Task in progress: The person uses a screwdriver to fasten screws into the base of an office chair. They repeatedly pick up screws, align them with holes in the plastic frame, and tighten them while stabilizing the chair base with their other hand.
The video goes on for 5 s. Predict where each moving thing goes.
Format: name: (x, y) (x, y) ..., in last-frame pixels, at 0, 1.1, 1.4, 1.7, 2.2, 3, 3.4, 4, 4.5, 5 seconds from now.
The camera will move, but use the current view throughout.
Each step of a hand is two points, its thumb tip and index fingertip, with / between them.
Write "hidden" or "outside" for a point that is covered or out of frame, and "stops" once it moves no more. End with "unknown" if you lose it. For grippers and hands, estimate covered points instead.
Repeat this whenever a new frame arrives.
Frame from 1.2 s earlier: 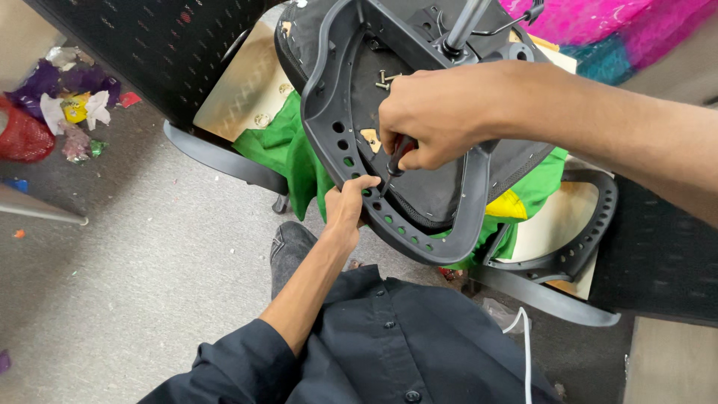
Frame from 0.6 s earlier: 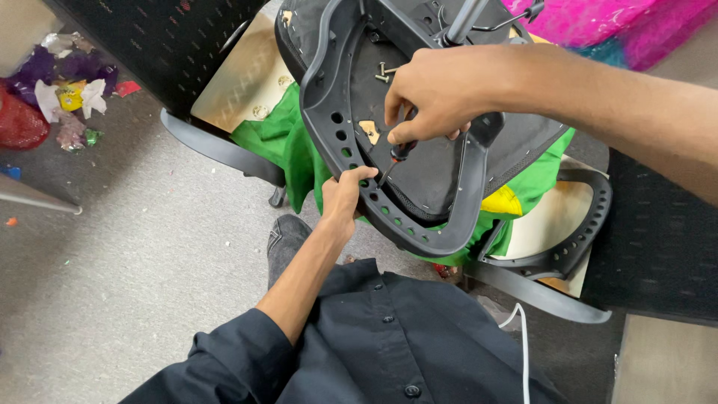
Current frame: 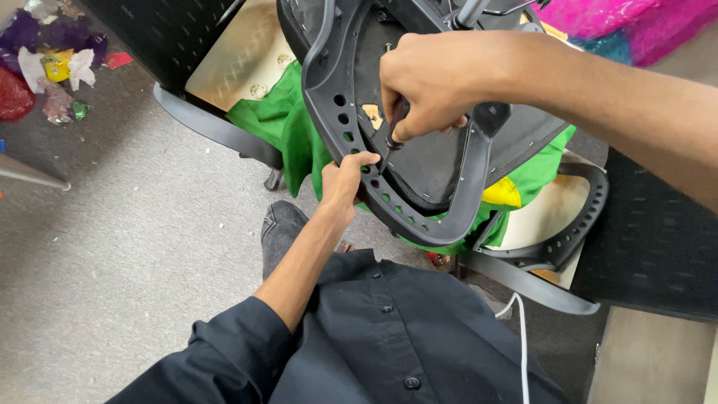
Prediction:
right hand: (407, 134)/(415, 128) (400, 147)/(392, 131) (408, 131)/(423, 128) (406, 129)/(434, 127) (409, 140)/(391, 131) (397, 131)/(399, 127) (405, 134)/(382, 120) (402, 133)/(383, 132) (403, 132)/(378, 133) (404, 121)/(414, 126)

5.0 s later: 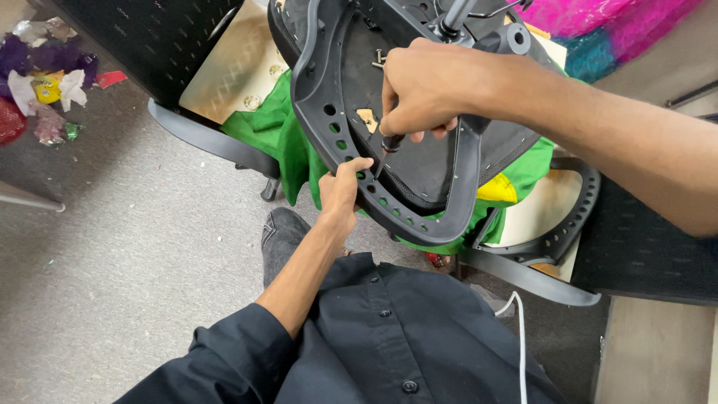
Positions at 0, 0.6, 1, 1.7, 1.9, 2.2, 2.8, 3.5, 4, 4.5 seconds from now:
right hand: (399, 128)/(408, 132) (407, 144)/(384, 128) (393, 139)/(378, 127) (402, 142)/(370, 116) (404, 143)/(384, 133) (394, 142)/(394, 135) (401, 141)/(403, 121) (396, 150)/(392, 137) (403, 140)/(406, 134) (392, 148)/(375, 136)

